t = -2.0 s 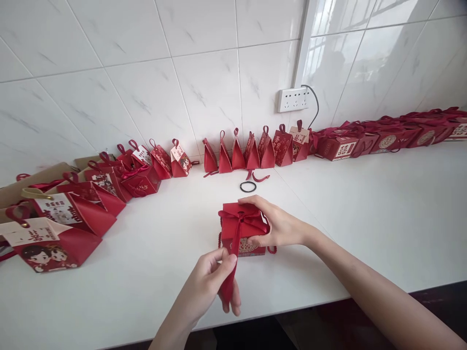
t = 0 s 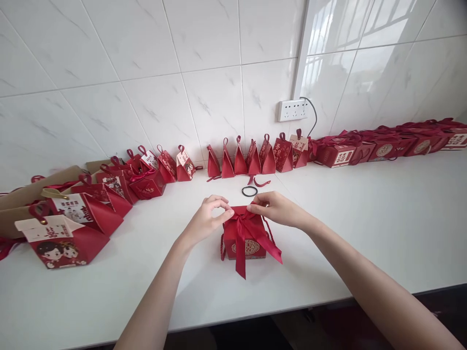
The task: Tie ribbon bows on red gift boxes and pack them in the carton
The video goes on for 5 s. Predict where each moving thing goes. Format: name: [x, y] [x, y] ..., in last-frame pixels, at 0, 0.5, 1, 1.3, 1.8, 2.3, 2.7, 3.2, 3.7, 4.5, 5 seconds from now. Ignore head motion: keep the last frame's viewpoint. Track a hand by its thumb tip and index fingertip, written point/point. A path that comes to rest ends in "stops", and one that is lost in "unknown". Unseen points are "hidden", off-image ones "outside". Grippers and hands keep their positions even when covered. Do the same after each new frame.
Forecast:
left hand: [232, 212]/[231, 215] [228, 209]/[225, 221] [226, 210]/[225, 222] [224, 211]/[222, 222] [245, 212]/[246, 207] [251, 215]/[239, 214] [257, 218]/[256, 221] [252, 208]/[249, 214] [253, 209]/[251, 216] [227, 205]/[216, 222] [227, 206]/[223, 223]
right hand: [246, 208]/[261, 216] [253, 211]/[266, 218] [256, 211]/[264, 219] [256, 209]/[267, 219] [260, 222]/[277, 239] [255, 241]/[263, 265] [252, 243]/[262, 268] [254, 245]/[262, 269] [262, 258]/[270, 290] [253, 203]/[265, 217] [261, 204]/[268, 214]

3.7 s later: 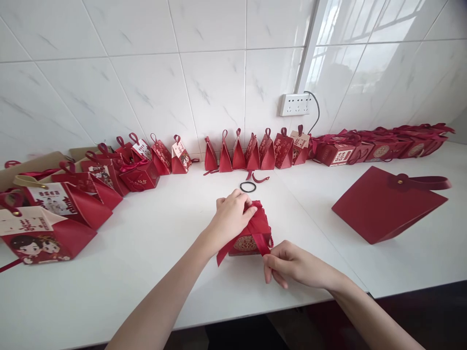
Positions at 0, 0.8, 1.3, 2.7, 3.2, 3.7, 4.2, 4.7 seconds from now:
red gift box with gold medallion, flat lid and ribbon bow: [247, 232] [244, 231] [246, 228] [246, 233] [249, 229] [246, 229] [246, 241] [243, 248]
left hand: [254, 205]/[250, 213] [226, 201]/[214, 219] [227, 202]/[221, 219] [235, 206]/[223, 221] [234, 205]/[225, 220] [245, 216]/[233, 200] [218, 262]/[211, 243] [236, 310]/[232, 338]
right hand: [262, 257]/[270, 289] [253, 200]/[266, 215] [262, 201]/[268, 211] [258, 202]/[274, 219] [264, 203]/[267, 218] [257, 245]/[258, 197] [263, 266]/[273, 218] [248, 283]/[280, 225]

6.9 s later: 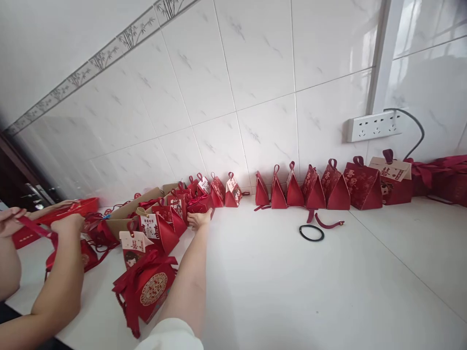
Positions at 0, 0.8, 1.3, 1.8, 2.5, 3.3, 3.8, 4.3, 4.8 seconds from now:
red cube gift box with petal top and satin ribbon: [200, 203] [285, 230] [286, 244] [282, 274] [280, 288] [290, 292] [285, 259] [286, 282] [284, 286]
left hand: [206, 207]/[197, 208] [287, 258]/[265, 222] [261, 230]/[265, 220] [243, 225]/[266, 242] [261, 247]/[249, 263] [217, 230]/[211, 236] [218, 221]/[214, 226] [210, 218]/[215, 226] [283, 263]/[289, 253]

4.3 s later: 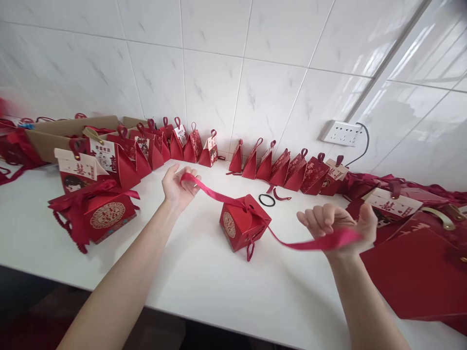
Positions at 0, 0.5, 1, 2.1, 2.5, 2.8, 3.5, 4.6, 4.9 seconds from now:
red cube gift box with petal top and satin ribbon: [244, 223] [240, 227] [240, 228] [252, 250] [249, 251] [252, 263] [254, 274] [254, 265] [255, 268]
left hand: [184, 163]/[188, 173] [242, 213]/[249, 207] [244, 213]/[250, 213] [250, 225]/[249, 227] [243, 195]/[242, 201] [237, 165]/[239, 154] [276, 102]/[261, 117] [256, 146]/[263, 162] [271, 153]/[272, 175]
right hand: [359, 200]/[328, 227] [246, 206]/[251, 218] [253, 206]/[257, 214] [265, 212]/[280, 220] [340, 173]/[329, 199] [332, 153]/[327, 175] [289, 156]/[280, 148] [267, 162]/[280, 168] [303, 172]/[284, 189]

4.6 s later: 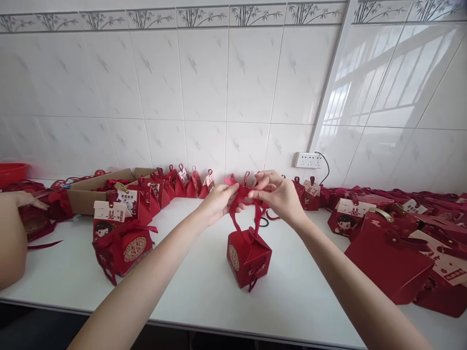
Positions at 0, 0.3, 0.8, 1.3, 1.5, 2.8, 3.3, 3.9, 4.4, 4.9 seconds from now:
left hand: [241, 183]/[246, 192] [248, 187]/[252, 199] [254, 198]/[259, 207] [229, 207]/[237, 211] [206, 233]/[212, 240] [230, 242]/[217, 256] [217, 253]/[207, 265] [229, 247]/[217, 259] [231, 248]/[227, 260] [241, 240]/[238, 240]
right hand: [245, 192]/[255, 194] [263, 195]/[260, 207] [252, 206]/[244, 201] [285, 191]/[272, 194] [299, 207]/[291, 212] [266, 247]/[270, 261] [274, 258]/[285, 272] [261, 254]/[271, 264] [265, 247]/[270, 259] [249, 233]/[244, 237]

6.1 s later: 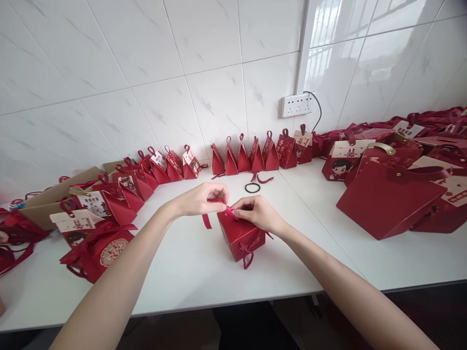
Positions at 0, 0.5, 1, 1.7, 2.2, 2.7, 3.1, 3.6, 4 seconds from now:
left hand: [226, 209]/[225, 207] [237, 203]/[227, 213] [232, 204]/[230, 208] [234, 213]/[236, 219] [236, 208]/[238, 221] [234, 207]/[236, 222] [234, 210]/[236, 224] [231, 212]/[230, 227] [231, 212]/[232, 226]
right hand: [231, 213]/[229, 215] [234, 212]/[231, 218] [234, 209]/[233, 212] [239, 208]/[239, 212] [240, 207]/[239, 213] [240, 207]/[239, 214] [242, 208]/[238, 211] [242, 219]/[242, 219] [242, 221]/[242, 218]

